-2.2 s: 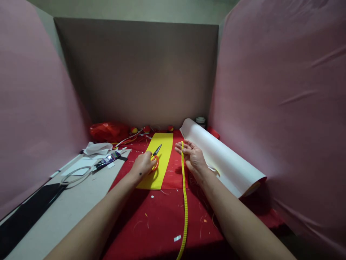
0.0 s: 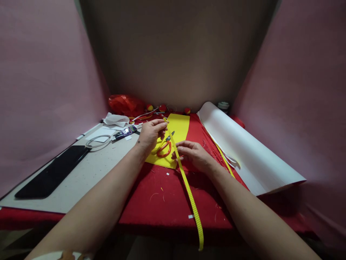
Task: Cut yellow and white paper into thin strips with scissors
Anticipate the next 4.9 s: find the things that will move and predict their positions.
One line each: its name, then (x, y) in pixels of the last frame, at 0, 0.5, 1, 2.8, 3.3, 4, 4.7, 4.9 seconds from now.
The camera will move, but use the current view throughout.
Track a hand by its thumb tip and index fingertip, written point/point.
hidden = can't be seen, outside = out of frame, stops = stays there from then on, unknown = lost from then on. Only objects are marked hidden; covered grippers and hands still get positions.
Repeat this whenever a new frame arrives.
red and yellow handled scissors: (167, 143) (167, 143) (166, 141) (183, 138) (183, 139) (184, 140) (184, 138) (173, 121)
thin yellow paper strip with white backing: (185, 179) (188, 181) (171, 176) (189, 135) stops
left hand: (169, 124)/(168, 123) (182, 130)/(182, 129) (167, 145)/(163, 142) (173, 150)/(173, 146) (172, 150)/(173, 146) (175, 148)/(171, 150) (176, 147)/(175, 146) (171, 136)/(168, 131)
right hand: (179, 149)/(177, 148) (182, 144)/(185, 146) (193, 136)/(198, 136) (199, 134)/(205, 134) (199, 135)/(203, 134) (197, 136)/(201, 135) (198, 136)/(202, 135) (200, 134)/(203, 133)

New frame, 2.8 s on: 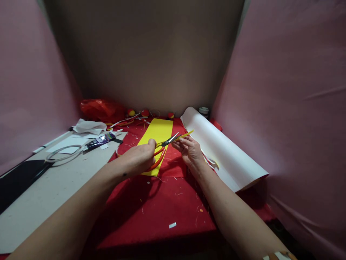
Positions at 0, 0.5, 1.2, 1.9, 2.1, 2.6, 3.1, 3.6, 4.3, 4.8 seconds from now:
red and yellow handled scissors: (164, 144) (165, 145) (165, 146) (165, 144) (153, 127) (149, 134) (154, 133) (144, 131) (141, 127) (151, 129)
left hand: (154, 158)/(154, 153) (153, 158)/(155, 153) (156, 155)/(152, 157) (157, 154)/(156, 153) (152, 143)/(148, 138) (149, 148)/(144, 141) (158, 148)/(150, 139) (147, 145)/(140, 137) (147, 140)/(139, 133) (152, 144)/(146, 136)
right hand: (180, 140)/(185, 139) (179, 140)/(184, 139) (178, 141)/(182, 140) (178, 141)/(182, 140) (181, 139)/(184, 138) (190, 136)/(192, 135) (170, 144)/(172, 143) (178, 138)/(178, 139) (178, 138)/(177, 137) (175, 139)/(171, 136)

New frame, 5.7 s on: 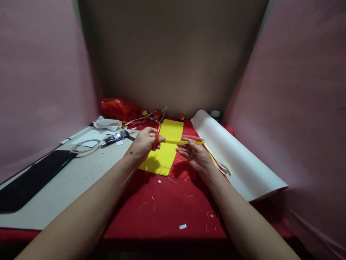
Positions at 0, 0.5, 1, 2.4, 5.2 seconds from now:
red and yellow handled scissors: (159, 127) (163, 124) (141, 119) (174, 147) (173, 149)
thin yellow paper strip with white backing: (183, 143) (177, 145) (231, 127) (184, 141) (183, 143)
left hand: (166, 139)/(158, 133) (167, 139)/(158, 131) (151, 126)/(151, 127) (168, 158)/(165, 154) (166, 153)/(163, 155)
right hand: (189, 140)/(184, 141) (180, 147)/(177, 146) (263, 92)/(251, 89) (185, 143)/(186, 142) (183, 144)/(183, 143)

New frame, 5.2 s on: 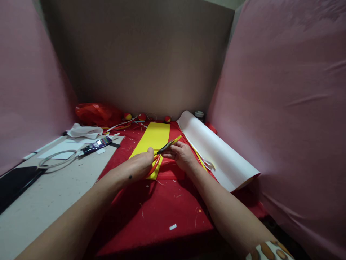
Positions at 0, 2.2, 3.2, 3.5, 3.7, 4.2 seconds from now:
red and yellow handled scissors: (159, 152) (157, 146) (154, 137) (151, 137) (148, 135) (148, 133)
left hand: (153, 157)/(151, 159) (154, 154)/(150, 153) (155, 152)/(149, 145) (153, 151)/(147, 143) (152, 150)/(143, 142) (154, 148)/(143, 141)
right hand: (169, 146)/(169, 145) (170, 145)/(173, 146) (177, 140)/(176, 140) (180, 138)/(181, 139) (184, 138)/(185, 138) (180, 138)/(178, 137)

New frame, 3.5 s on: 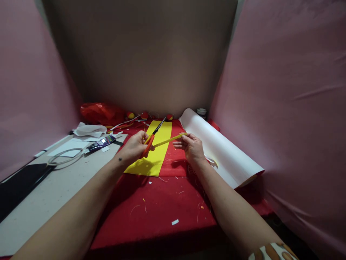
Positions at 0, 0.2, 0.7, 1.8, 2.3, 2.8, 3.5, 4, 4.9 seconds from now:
red and yellow handled scissors: (153, 134) (149, 133) (150, 131) (143, 130) (148, 132) (154, 143) (146, 130) (151, 135) (124, 124)
left hand: (155, 148)/(148, 141) (154, 148)/(144, 140) (155, 145)/(145, 138) (147, 145)/(138, 137) (149, 145)/(143, 141) (151, 151)/(146, 148) (147, 142)/(142, 140) (151, 150)/(148, 142) (138, 130)/(130, 127)
right hand: (181, 136)/(183, 136) (185, 135)/(187, 135) (181, 135)/(180, 134) (183, 134)/(183, 135) (174, 140)/(174, 141) (175, 141)/(173, 142) (174, 142)/(174, 143) (176, 141)/(176, 142) (176, 140)/(178, 140)

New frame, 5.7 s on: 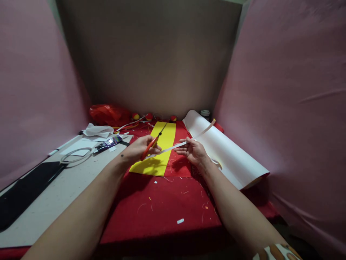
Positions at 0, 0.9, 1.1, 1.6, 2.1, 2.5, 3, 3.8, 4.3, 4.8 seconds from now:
red and yellow handled scissors: (157, 137) (169, 144) (166, 151) stops
thin yellow paper strip with white backing: (184, 143) (187, 138) (186, 138) (186, 138) (189, 137) stops
left hand: (160, 152)/(157, 146) (165, 156)/(162, 156) (162, 161)/(157, 160) (162, 160)/(157, 159) (159, 158)/(157, 157) (161, 160)/(157, 158) (159, 159)/(157, 157) (157, 160)/(157, 158) (159, 160)/(157, 158) (159, 156)/(157, 160)
right hand: (186, 137)/(181, 141) (177, 147)/(178, 147) (178, 146)/(178, 146) (179, 146)/(177, 145) (179, 146)/(178, 145) (179, 146)/(178, 145) (180, 144)/(180, 143) (179, 146)/(177, 145) (180, 146)/(179, 143) (180, 145)/(180, 143)

